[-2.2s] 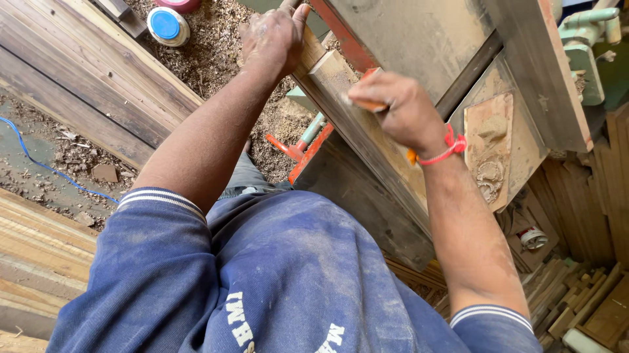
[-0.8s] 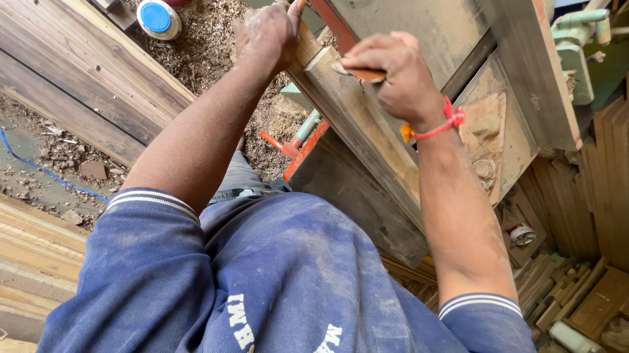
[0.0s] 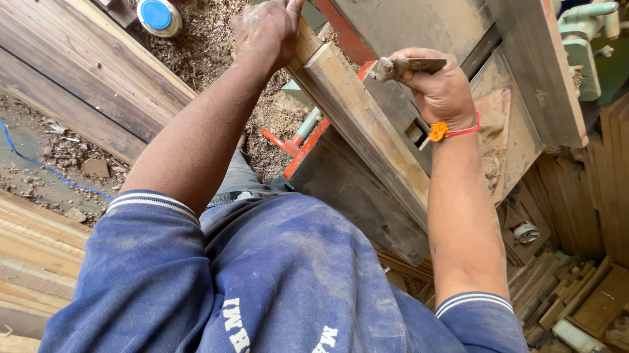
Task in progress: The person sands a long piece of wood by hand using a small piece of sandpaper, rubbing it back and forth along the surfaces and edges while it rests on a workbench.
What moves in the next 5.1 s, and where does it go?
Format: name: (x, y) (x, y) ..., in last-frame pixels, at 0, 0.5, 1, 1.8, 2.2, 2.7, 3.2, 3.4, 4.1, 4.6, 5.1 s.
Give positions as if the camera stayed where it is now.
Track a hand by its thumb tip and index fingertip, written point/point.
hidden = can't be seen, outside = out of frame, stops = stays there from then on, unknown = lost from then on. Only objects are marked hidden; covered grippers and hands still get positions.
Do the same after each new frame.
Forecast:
stack of long wooden planks: (371, 132) (366, 135) (367, 130) (368, 131) (367, 127) (351, 135) (402, 165) stops
small metal scraper with putty: (405, 67) (391, 79) (375, 98) (361, 94) (404, 150) (426, 194) (435, 242) (431, 240) (473, 280) (475, 266) (470, 263)
left hand: outside/(278, 31) (276, 18)/(283, 11) (282, 16)/(279, 21) (289, 14)/(281, 24) (286, 14)/(280, 22) (279, 1)/outside (418, 68)/(419, 25) (434, 165)/(457, 127) (407, 203)/(446, 161) stops
right hand: (400, 73)/(397, 60) (387, 83)/(385, 68) (381, 105)/(379, 88) (368, 94)/(355, 90) (413, 149)/(396, 145) (425, 201)/(428, 189) (432, 250)/(437, 233) (427, 251)/(432, 233) (468, 285)/(469, 277) (470, 277)/(473, 268) (468, 274)/(466, 265)

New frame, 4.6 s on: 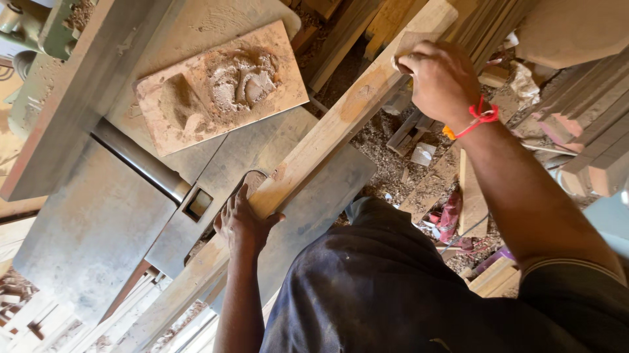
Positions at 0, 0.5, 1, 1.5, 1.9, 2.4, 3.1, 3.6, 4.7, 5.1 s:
stack of long wooden planks: (270, 194) (267, 195) (266, 195) (266, 197) (264, 196) (266, 197) (278, 198) (265, 204) (276, 208) (279, 197)
small metal scraper with putty: (401, 64) (405, 60) (427, 52) (418, 49) (421, 46) (409, 103) (443, 91) (447, 101) (407, 126) (403, 132)
left hand: (285, 221)/(242, 185) (282, 219)/(241, 184) (281, 220)/(239, 183) (282, 220)/(241, 184) (282, 218)/(241, 183) (285, 215)/(253, 190) (282, 222)/(262, 194) (270, 223)/(246, 196) (287, 226)/(254, 196) (291, 222)/(253, 191)
right hand: (421, 68)/(406, 64) (425, 61)/(410, 63) (447, 54)/(435, 51) (439, 46)/(418, 46) (432, 46)/(415, 47) (415, 104)/(408, 101) (452, 94)/(444, 76) (455, 107)/(449, 96) (416, 128)/(407, 121) (411, 133)/(398, 123)

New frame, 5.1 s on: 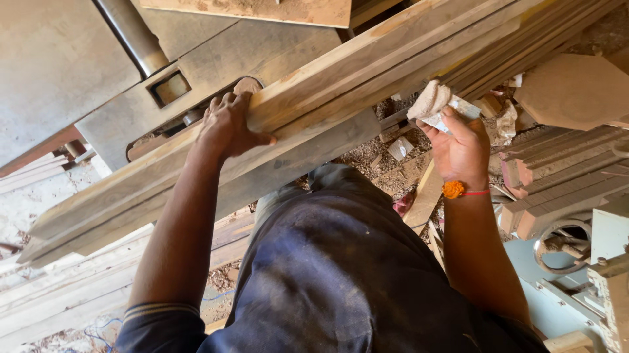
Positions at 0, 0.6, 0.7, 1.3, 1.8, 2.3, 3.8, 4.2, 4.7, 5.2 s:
stack of long wooden planks: (265, 118) (271, 118) (270, 113) (264, 118) (253, 126) (270, 111) (254, 117) (249, 122) stops
small metal scraper with putty: (441, 107) (437, 117) (437, 115) (419, 99) (403, 99) (415, 77) (501, 83) (459, 25) (479, 21) (503, 37)
left hand: (276, 146)/(246, 94) (279, 142)/(250, 93) (284, 147)/(251, 89) (295, 159)/(245, 87) (273, 165)/(233, 97) (284, 155)/(256, 78) (256, 147)/(248, 85) (256, 145)/(249, 92) stops
right hand: (448, 111)/(441, 96) (445, 123)/(443, 105) (448, 121)/(443, 103) (423, 105)/(416, 83) (407, 107)/(401, 86) (426, 80)/(419, 64) (502, 96)/(507, 69) (463, 43)/(473, 12) (487, 41)/(475, 28) (527, 37)/(504, 36)

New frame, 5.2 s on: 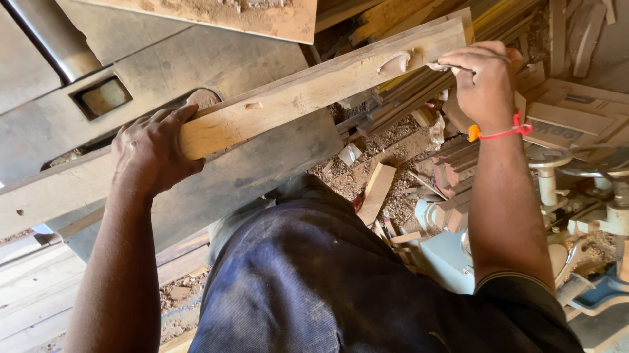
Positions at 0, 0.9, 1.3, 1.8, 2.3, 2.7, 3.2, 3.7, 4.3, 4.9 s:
stack of long wooden planks: (192, 137) (192, 141) (191, 144) (193, 143) (194, 143) (195, 144) (197, 145) (197, 144) (197, 150) (200, 150)
small metal scraper with putty: (442, 67) (451, 65) (468, 37) (476, 33) (386, 74) (387, 62) (369, 75) (370, 70) (374, 96) (384, 96)
left hand: (202, 165)/(192, 107) (202, 167)/(193, 110) (202, 168)/(191, 111) (203, 167)/(194, 113) (205, 170)/(194, 113) (207, 171)/(196, 115) (207, 170)/(199, 116) stops
right hand: (462, 69)/(443, 65) (464, 64)/(452, 60) (486, 47)/(468, 40) (480, 40)/(474, 26) (396, 82)/(388, 69) (396, 69)/(379, 57) (386, 75)/(369, 74) (391, 74)/(369, 66) (397, 102)/(376, 94) (400, 105)/(390, 89)

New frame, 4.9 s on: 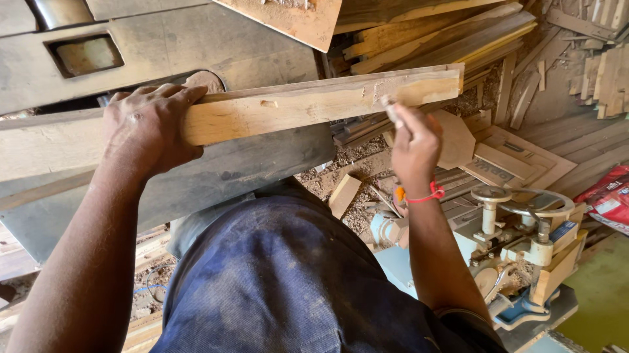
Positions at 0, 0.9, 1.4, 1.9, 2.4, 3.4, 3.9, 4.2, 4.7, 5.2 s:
stack of long wooden planks: (195, 123) (195, 122) (197, 120) (198, 121) (198, 121) (196, 125) (190, 129) (188, 126) (184, 124) (181, 127)
small metal scraper with putty: (391, 111) (422, 80) (337, 109) (393, 108) (380, 119) (312, 137) (331, 109) (268, 137) (353, 108) (293, 135)
left hand: (197, 152)/(202, 90) (201, 152)/(205, 91) (202, 153)/(204, 90) (203, 154)/(206, 91) (206, 154)/(206, 91) (207, 153)/(208, 91) (202, 153)/(203, 95) (197, 151)/(198, 95) (192, 150)/(191, 99) (191, 151)/(188, 92)
right hand: (403, 122)/(398, 106) (429, 88)/(426, 72) (351, 119)/(345, 105) (398, 115)/(398, 100) (389, 127)/(382, 111) (330, 149)/(315, 128) (333, 120)/(333, 100) (284, 141)/(278, 121) (354, 117)/(352, 99) (292, 143)/(287, 119)

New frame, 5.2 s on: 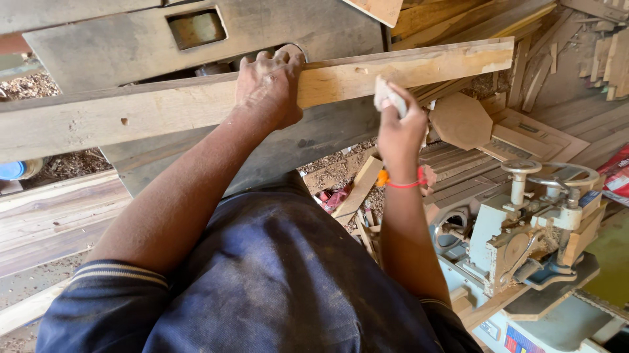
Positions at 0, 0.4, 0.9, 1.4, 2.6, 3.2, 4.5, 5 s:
stack of long wooden planks: (287, 88) (276, 94) (250, 101) stops
small metal scraper with putty: (389, 96) (356, 84) (355, 88) (384, 76) (370, 95) (328, 88) (351, 46) (396, 49)
left hand: (292, 111)/(295, 58) (270, 137)/(249, 47) (260, 134)/(234, 62) (258, 133)/(232, 61) (257, 129)/(236, 61) stops
right hand: (388, 103)/(386, 82) (370, 95)/(357, 74) (363, 95)/(354, 82) (385, 81)/(385, 68) (381, 106)/(375, 92) (332, 98)/(329, 81) (353, 53)/(354, 36) (401, 53)/(398, 39)

